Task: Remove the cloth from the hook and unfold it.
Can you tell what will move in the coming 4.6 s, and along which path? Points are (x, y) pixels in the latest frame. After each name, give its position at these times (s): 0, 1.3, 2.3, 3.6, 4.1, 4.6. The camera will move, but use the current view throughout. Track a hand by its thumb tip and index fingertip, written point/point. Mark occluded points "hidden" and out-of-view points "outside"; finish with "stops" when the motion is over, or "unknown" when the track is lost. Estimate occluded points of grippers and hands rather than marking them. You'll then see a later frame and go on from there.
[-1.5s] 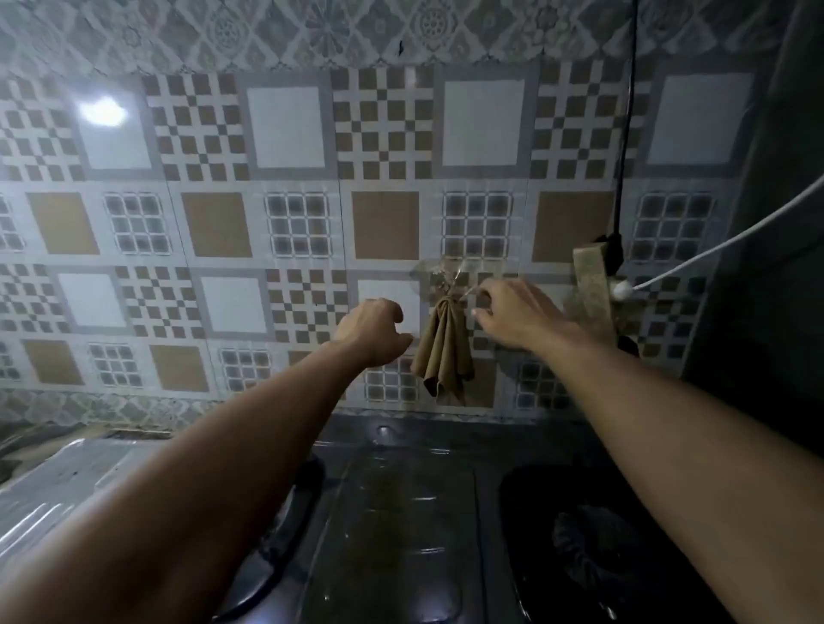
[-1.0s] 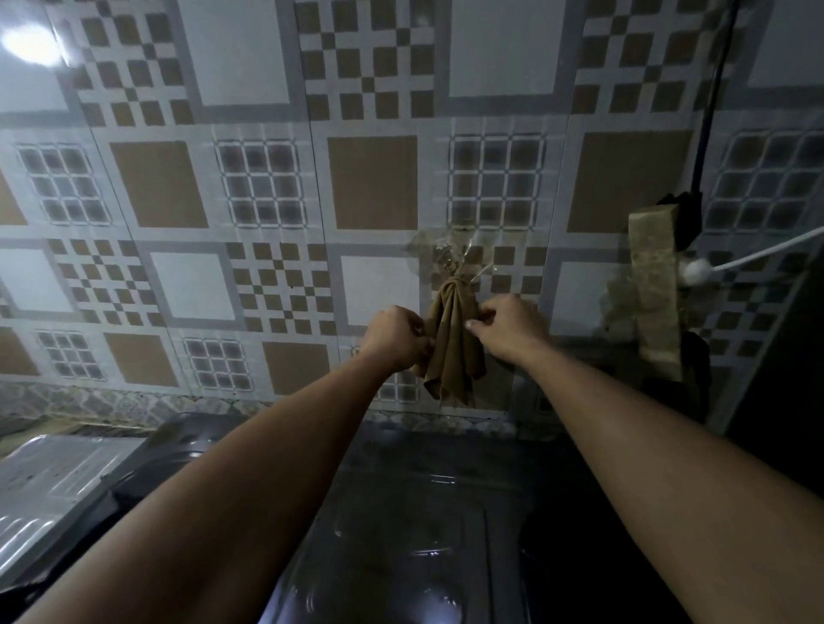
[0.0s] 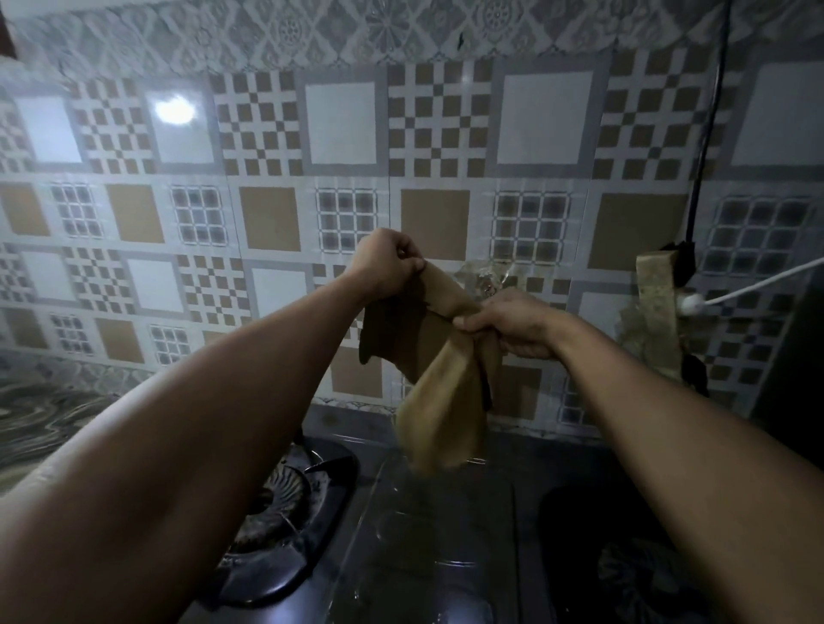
brown cleaning cloth: (435, 360) (426, 360) (433, 352) (441, 374) (421, 390) (447, 381)
left hand: (419, 258)/(420, 258) (364, 332)/(363, 319) (381, 305)/(379, 301) (388, 318)/(392, 319) (409, 338)/(405, 335) (355, 340)/(362, 347)
right hand: (457, 326)/(459, 328) (491, 302)/(485, 308) (489, 299)/(498, 300) (474, 313)/(476, 314) (459, 363)/(424, 345) (471, 325)/(445, 342)

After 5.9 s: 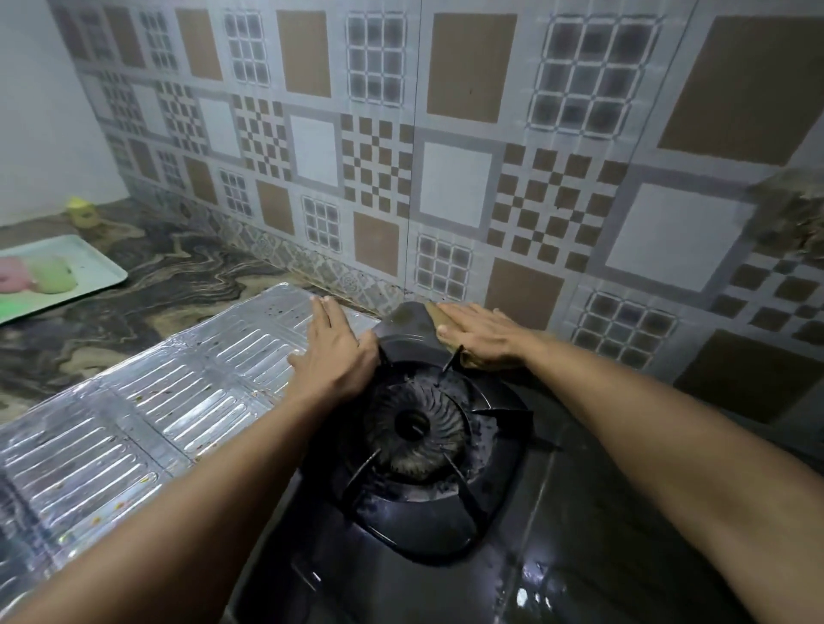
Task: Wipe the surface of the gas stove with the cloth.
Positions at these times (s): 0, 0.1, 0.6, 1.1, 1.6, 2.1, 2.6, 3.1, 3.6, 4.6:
brown cleaning cloth: (451, 329) (441, 323) (397, 337) (415, 332) (499, 366) (454, 344) (403, 333) (496, 367) (543, 415) (506, 584)
left hand: (368, 330)/(329, 297) (367, 330)/(329, 292) (358, 332)/(312, 290) (391, 335)/(313, 309) (389, 338)/(318, 318) (361, 336)/(325, 295) (384, 331)/(316, 303) (377, 328)/(324, 304) (429, 407)/(415, 334) (425, 364)/(405, 324)
right hand: (439, 328)/(441, 303) (432, 322)/(429, 299) (342, 332)/(331, 327) (403, 330)/(387, 305) (493, 370)/(479, 334) (427, 342)/(411, 312) (373, 326)/(359, 316) (493, 362)/(481, 332) (537, 390)/(559, 358) (481, 555)/(515, 487)

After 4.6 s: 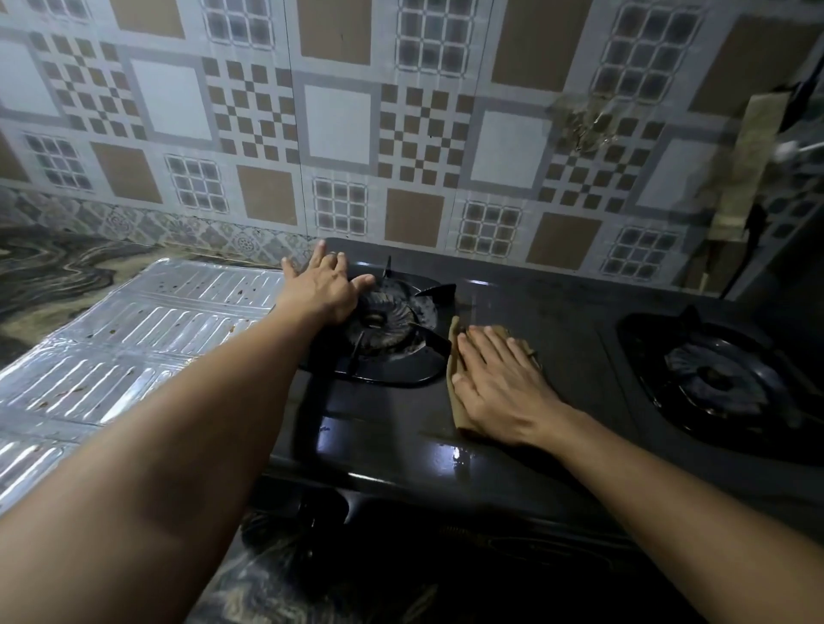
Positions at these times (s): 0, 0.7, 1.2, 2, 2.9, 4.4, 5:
brown cleaning cloth: (474, 383) (377, 433) (266, 405) hidden (284, 301) (465, 273) (526, 283)
left hand: (370, 273)/(339, 250) (301, 287)/(291, 296) (186, 391)/(223, 399) (168, 502)/(238, 437) (259, 367)/(253, 386) (393, 252)/(370, 242) (452, 266)/(436, 265)
right hand: (457, 368)/(462, 331) (348, 491)/(349, 406) (235, 455)/(245, 378) (205, 343)/(224, 348) (285, 308)/(267, 301) (470, 282)/(472, 269) (537, 290)/(519, 260)

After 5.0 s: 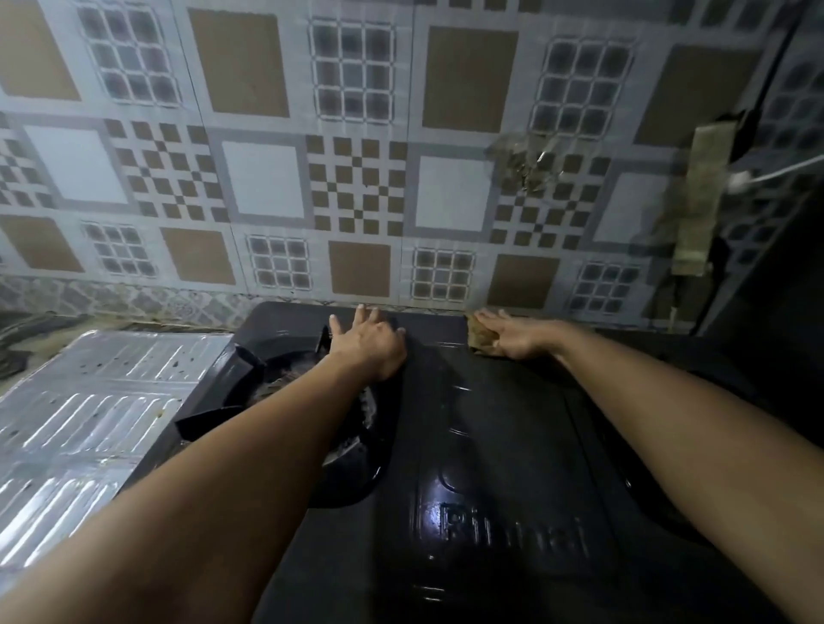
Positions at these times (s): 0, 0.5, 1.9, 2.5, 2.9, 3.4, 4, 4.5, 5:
brown cleaning cloth: (487, 335) (490, 334) (684, 357) (781, 413) outside outside outside outside outside
left hand: (400, 328)/(386, 324) (430, 332)/(397, 322) (634, 343)/(591, 336) (693, 377)/(669, 354) (700, 381)/(682, 345) (813, 481)/(767, 418) (708, 423)/(710, 394) (699, 438)/(715, 398) (697, 439)/(721, 400)
right hand: (498, 343)/(478, 309) (493, 345)/(485, 314) (670, 349)/(688, 352) (772, 413)/(771, 425) outside outside outside outside outside

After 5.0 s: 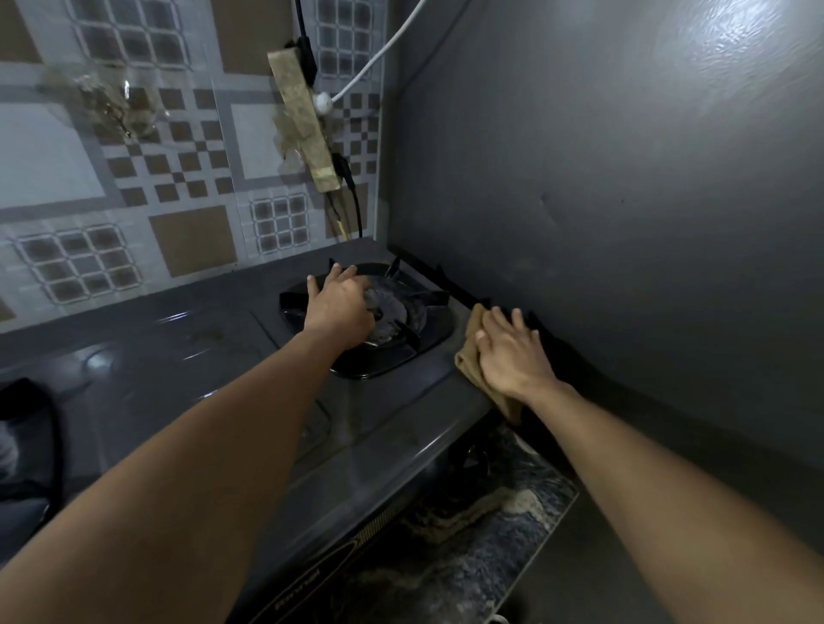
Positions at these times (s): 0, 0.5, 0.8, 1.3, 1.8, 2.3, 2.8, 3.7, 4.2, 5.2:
brown cleaning cloth: (484, 363) (442, 417) (399, 423) (286, 400) (258, 373) (183, 349) (169, 352) (224, 402) (259, 411) (168, 342)
left hand: (362, 310)/(368, 276) (369, 294)/(374, 283) (301, 276)/(302, 290) (122, 338)/(97, 334) (36, 370)/(30, 387) (5, 403)/(31, 388) (1, 396)/(27, 404) outside (13, 415)/outside outside
right hand: (478, 333)/(483, 311) (409, 396)/(413, 359) (353, 420)/(358, 381) (243, 401)/(243, 360) (206, 372)/(227, 324) (135, 354)/(134, 315) (112, 350)/(119, 311) (156, 425)/(162, 363) (194, 414)/(227, 355) (115, 325)/(126, 304)

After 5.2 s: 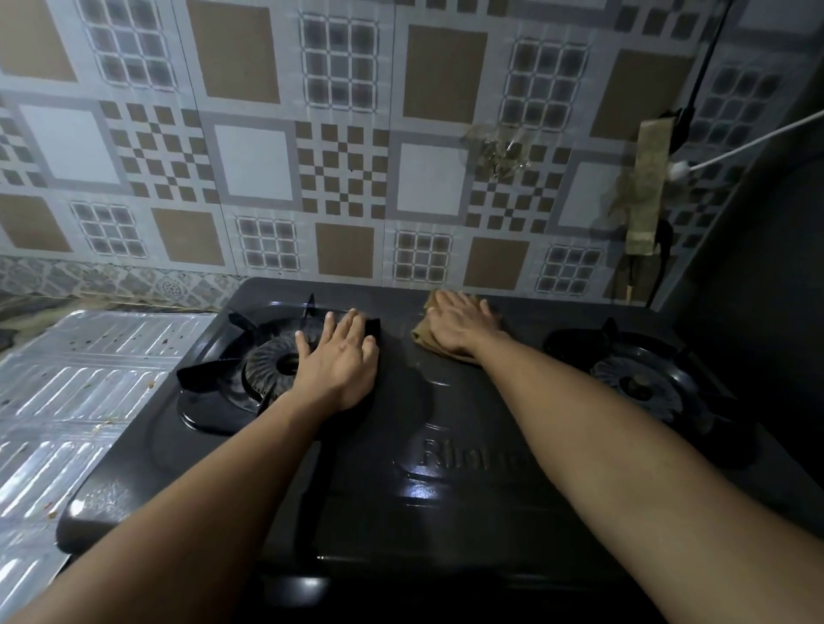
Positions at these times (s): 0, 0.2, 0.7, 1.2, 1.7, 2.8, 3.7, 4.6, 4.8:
brown cleaning cloth: (448, 331) (478, 327) (484, 392) (489, 554) (503, 490) (395, 501) (393, 510) (129, 510) (106, 498)
left hand: (368, 335)/(360, 310) (370, 331)/(361, 306) (370, 331)/(362, 312) (383, 341)/(361, 331) (334, 376)/(321, 355) (277, 404)/(299, 359) (281, 409)/(304, 360) outside/(90, 480) outside/(69, 479)
right hand: (433, 305)/(441, 293) (479, 303)/(501, 294) (478, 369)/(497, 344) (497, 515)/(468, 515) (575, 435)/(538, 403) (362, 507)/(383, 439) (359, 517)/(389, 470) (65, 565)/(125, 438) (47, 549)/(82, 448)

